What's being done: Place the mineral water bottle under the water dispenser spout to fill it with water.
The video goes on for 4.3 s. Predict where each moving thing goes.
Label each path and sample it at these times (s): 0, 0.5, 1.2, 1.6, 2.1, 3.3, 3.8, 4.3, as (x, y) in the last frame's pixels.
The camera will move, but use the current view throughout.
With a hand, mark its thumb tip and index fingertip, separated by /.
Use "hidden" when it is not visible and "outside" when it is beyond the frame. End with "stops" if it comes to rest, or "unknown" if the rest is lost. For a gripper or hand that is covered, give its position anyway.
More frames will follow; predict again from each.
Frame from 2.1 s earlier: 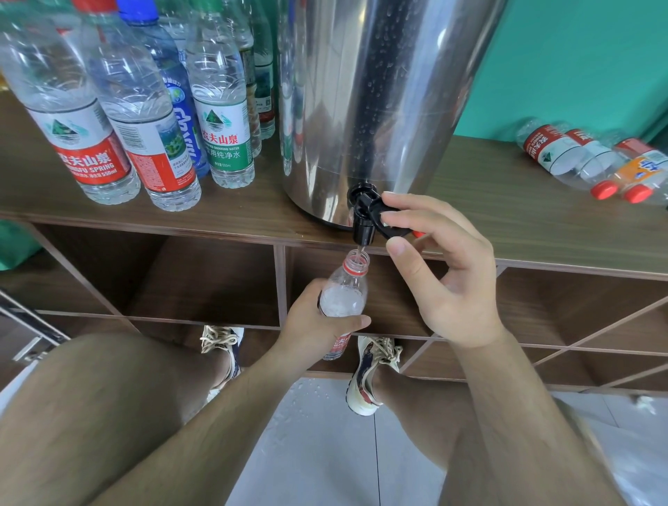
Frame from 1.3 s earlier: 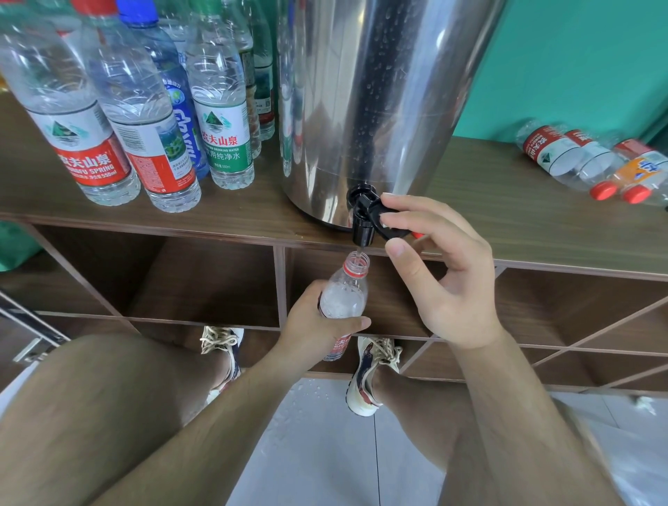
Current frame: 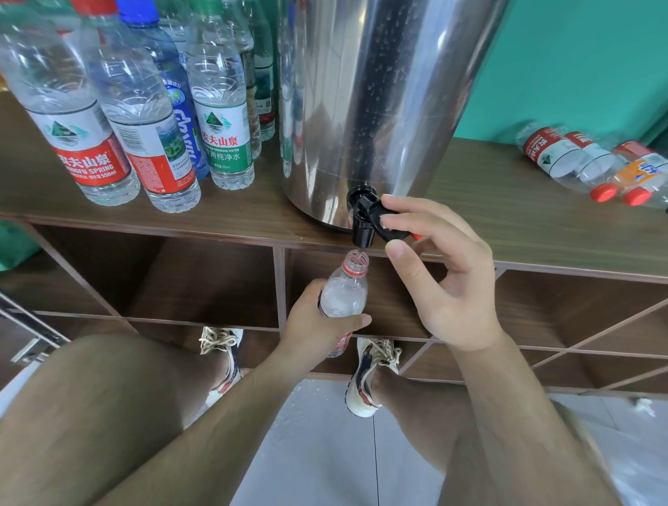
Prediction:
black dispenser tap lever: (387, 222) (388, 223) (388, 223) (388, 223) (389, 224) (389, 224) (388, 219) (373, 179)
right hand: (394, 240)/(386, 224) (395, 240)/(386, 224) (398, 238)/(388, 223) (401, 235)/(389, 222) (400, 235)/(388, 222) (401, 231)/(389, 221) (405, 226)/(389, 221) (395, 179)/(389, 156)

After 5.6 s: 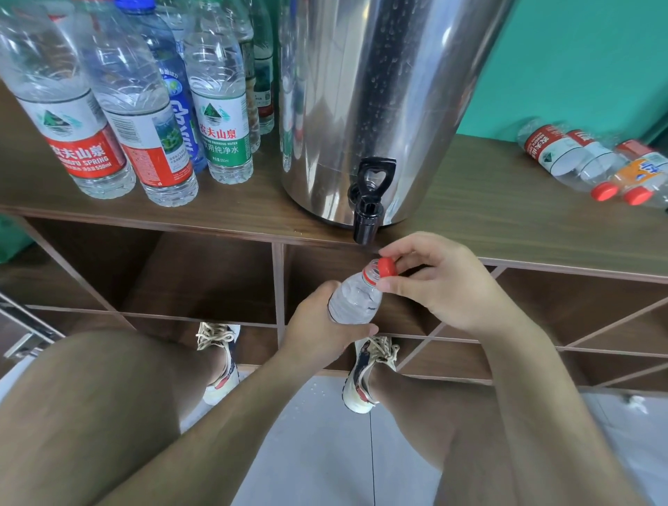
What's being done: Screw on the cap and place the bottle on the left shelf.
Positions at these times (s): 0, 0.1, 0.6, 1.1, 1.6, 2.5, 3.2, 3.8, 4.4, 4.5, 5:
clear water bottle with red and white label: (352, 307) (355, 309) (356, 317) (357, 311) (381, 347) (362, 395) (270, 239) (207, 110) (208, 114) (203, 112) (225, 138)
red bottle cap: (385, 267) (387, 271) (395, 281) (392, 273) (438, 295) (448, 235) outside outside outside outside outside
left hand: (378, 325)/(353, 292) (377, 330)/(354, 300) (374, 337)/(359, 312) (381, 329)/(362, 303) (413, 374)/(401, 338) (432, 448)/(437, 319) (351, 193)/(284, 88) (233, 135)/(161, 50) (224, 157)/(173, 69) (219, 147)/(173, 70) (429, 97)/(458, 21)
right hand: (380, 287)/(382, 260) (383, 290)/(378, 261) (374, 286)/(387, 285) (380, 283)/(389, 278) (438, 309)/(432, 301) (455, 268)/(450, 250) outside outside (186, 58)/outside (177, 48)/outside (472, 91)/(489, 35)

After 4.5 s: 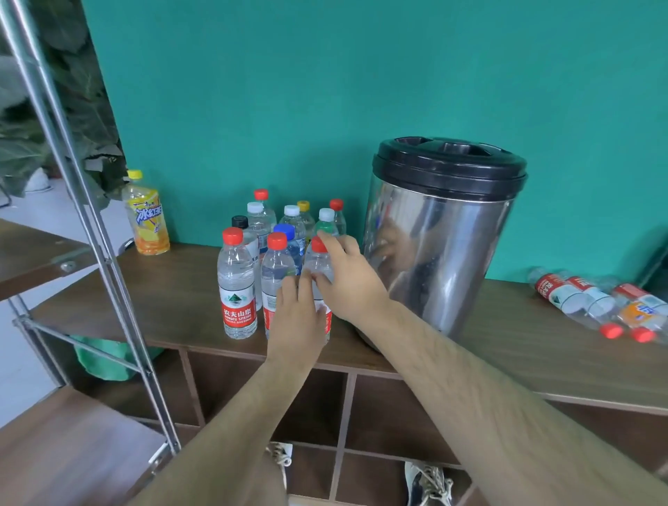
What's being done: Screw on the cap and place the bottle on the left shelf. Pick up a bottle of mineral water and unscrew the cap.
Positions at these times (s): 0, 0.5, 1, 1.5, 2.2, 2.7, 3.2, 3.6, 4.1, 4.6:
clear water bottle with red and white label: (566, 297) (566, 297) (566, 297) (568, 295) (528, 289) (485, 291) (496, 284) (563, 274) (478, 307) (408, 358)
red bottle cap: (612, 331) (612, 331) (612, 331) hidden hidden hidden hidden (592, 316) (578, 295) (531, 323)
empty red-capped bottle with red and white label: (597, 302) (597, 302) (597, 302) (597, 302) (567, 290) (516, 290) stops
empty Fanta bottle with orange label: (642, 314) (642, 314) (642, 314) (642, 314) (605, 310) (550, 309) stops
empty red-capped bottle with red and white label: (637, 295) (637, 295) (637, 295) (658, 313) (624, 302) (570, 300) stops
left hand: (325, 311)/(306, 272) (457, 304)/(467, 271) (603, 368)/(612, 338) (620, 348)/(653, 322) (579, 332)/(592, 327) (526, 331)/(535, 321) (511, 320)/(533, 308) (591, 313)/(616, 291) (564, 435)/(564, 267) (415, 424)/(434, 333)
right hand: (316, 268)/(320, 228) (479, 301)/(484, 273) (633, 372)/(638, 346) (655, 349)/outside (611, 334)/(619, 340) (553, 337)/(574, 334) (563, 334)/(580, 311) (586, 325)/(595, 275) (505, 361)/(535, 296) (527, 310)/(551, 415)

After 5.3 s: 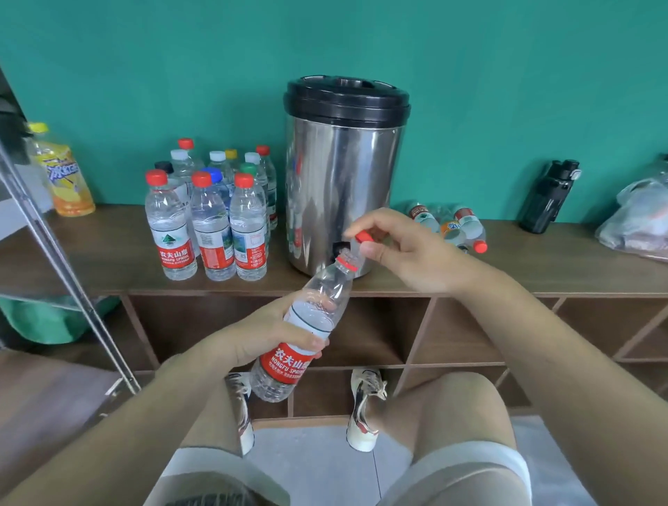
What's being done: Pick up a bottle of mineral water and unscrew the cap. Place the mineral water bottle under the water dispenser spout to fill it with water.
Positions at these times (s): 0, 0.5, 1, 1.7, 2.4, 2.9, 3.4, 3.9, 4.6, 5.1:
black dispenser tap lever: (341, 249) (341, 249) (341, 250) (348, 273) (347, 279) (347, 279) (347, 279) (347, 274) (350, 271) (353, 272)
clear water bottle with red and white label: (305, 329) (320, 339) (331, 332) (333, 328) (333, 326) (333, 326) (332, 326) (333, 326) (334, 330) (334, 332)
red bottle cap: (364, 238) (354, 241) (348, 243) (365, 251) (379, 259) (381, 271) (376, 275) (376, 275) (376, 275) hidden
left hand: (323, 344)/(330, 311) (337, 358)/(325, 325) (348, 350)/(334, 316) (350, 343)/(334, 310) (350, 341)/(334, 307) (351, 341)/(335, 308) (351, 340)/(333, 307) (352, 340)/(335, 306) (352, 345)/(334, 312) (353, 347)/(334, 314)
right hand: (359, 244)/(349, 237) (360, 233)/(356, 244) (337, 257)/(339, 248) (352, 267)/(349, 270) (402, 256)/(393, 254) (382, 278)/(391, 269) (387, 263)/(390, 261) (335, 280)/(342, 264) (358, 273)/(354, 272) (364, 273)/(352, 270)

